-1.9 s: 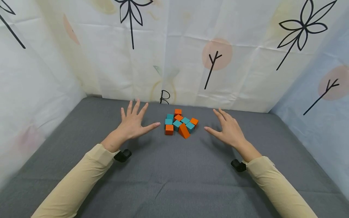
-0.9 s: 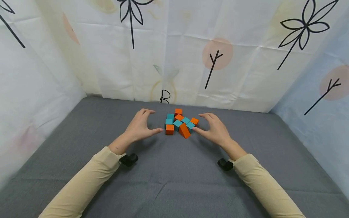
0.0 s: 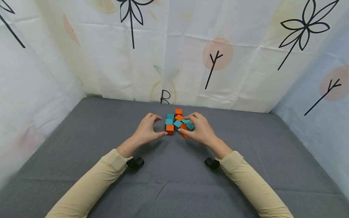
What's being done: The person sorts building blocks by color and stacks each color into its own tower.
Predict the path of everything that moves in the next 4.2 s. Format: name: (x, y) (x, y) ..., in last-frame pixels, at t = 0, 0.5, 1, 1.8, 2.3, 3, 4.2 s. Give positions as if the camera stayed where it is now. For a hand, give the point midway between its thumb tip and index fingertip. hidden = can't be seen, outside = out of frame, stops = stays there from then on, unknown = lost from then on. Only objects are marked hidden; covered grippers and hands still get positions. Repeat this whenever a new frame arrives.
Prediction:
orange cube block: (170, 130) (170, 130) (170, 129) (169, 130) (164, 130) (151, 136) (145, 137)
left hand: (163, 127) (166, 129) (168, 130) (166, 131) (160, 131) (147, 137) (142, 138)
right hand: (181, 125) (173, 129) (171, 130) (170, 131) (165, 131) (152, 137) (146, 139)

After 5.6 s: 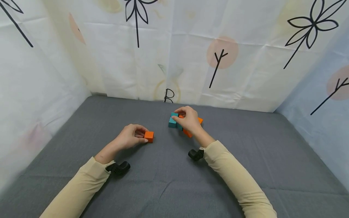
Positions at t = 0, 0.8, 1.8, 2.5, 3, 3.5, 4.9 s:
orange cube block: (182, 117) (182, 117) (183, 116) (182, 117) (182, 116) (182, 113) (168, 126)
right hand: (173, 116) (181, 114) (182, 117) (180, 117) (180, 115) (179, 113) (164, 126)

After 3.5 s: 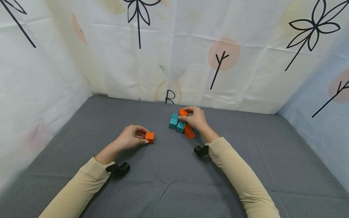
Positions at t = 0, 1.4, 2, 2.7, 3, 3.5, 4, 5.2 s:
orange cube block: (183, 114) (169, 127) (161, 135) (158, 138) stops
right hand: (180, 114) (164, 127) (158, 135) (155, 139) (155, 139) (160, 131) (169, 119) (180, 110)

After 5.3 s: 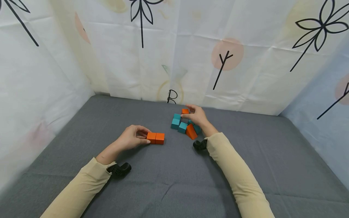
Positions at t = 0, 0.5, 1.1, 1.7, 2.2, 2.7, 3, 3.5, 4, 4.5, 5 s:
orange cube block: (185, 112) (185, 113) (185, 114) (186, 112) (181, 112) (172, 116) (166, 120) (158, 125) (153, 130) (151, 131) (151, 132)
right hand: (183, 110) (184, 112) (184, 113) (185, 112) (180, 112) (170, 116) (165, 120) (157, 125) (152, 129) (151, 131) (150, 132)

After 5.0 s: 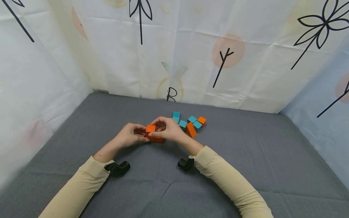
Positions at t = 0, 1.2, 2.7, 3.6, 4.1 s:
right hand: (150, 130) (158, 129) (191, 122) (203, 118) (203, 120)

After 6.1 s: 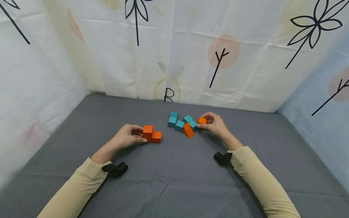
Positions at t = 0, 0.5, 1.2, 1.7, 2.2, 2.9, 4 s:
light orange cube block: (202, 122) (202, 119) (192, 117) (184, 119) (174, 123) (164, 128) (157, 131)
right hand: (199, 122) (199, 120) (189, 118) (180, 120) (171, 125) (160, 129) (154, 133)

